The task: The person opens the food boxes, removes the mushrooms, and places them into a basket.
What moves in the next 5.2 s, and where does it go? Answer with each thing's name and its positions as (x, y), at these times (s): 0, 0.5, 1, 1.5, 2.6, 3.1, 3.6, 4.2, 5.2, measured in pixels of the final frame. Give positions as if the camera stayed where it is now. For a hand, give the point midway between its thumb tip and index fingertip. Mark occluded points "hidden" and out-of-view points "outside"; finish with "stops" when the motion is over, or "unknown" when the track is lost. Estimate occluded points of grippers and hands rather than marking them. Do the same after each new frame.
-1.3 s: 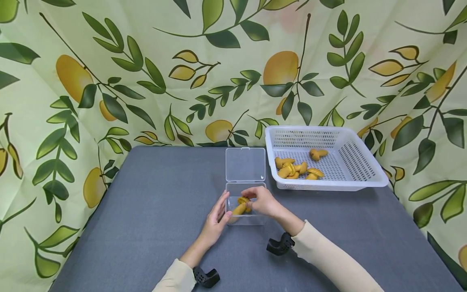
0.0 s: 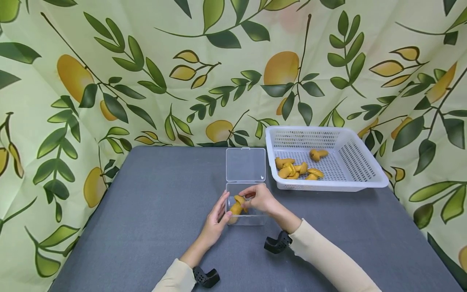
yellow mushroom: (237, 207) (236, 207) (236, 207) (235, 208) (239, 203) (240, 200) (244, 194) (251, 184) (274, 165)
right hand: (242, 203) (241, 203) (239, 204) (240, 204) (245, 197) (248, 192) (252, 186) (261, 176) (288, 158)

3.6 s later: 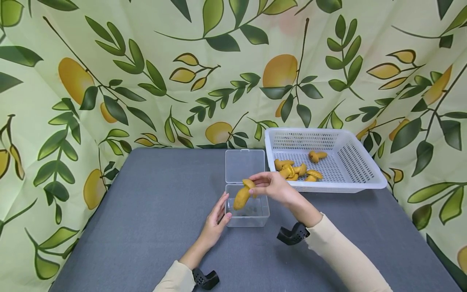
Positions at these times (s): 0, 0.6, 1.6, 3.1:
yellow mushroom: (243, 195) (251, 185) (274, 166) (300, 159)
right hand: (251, 187) (261, 177) (287, 159) (314, 154)

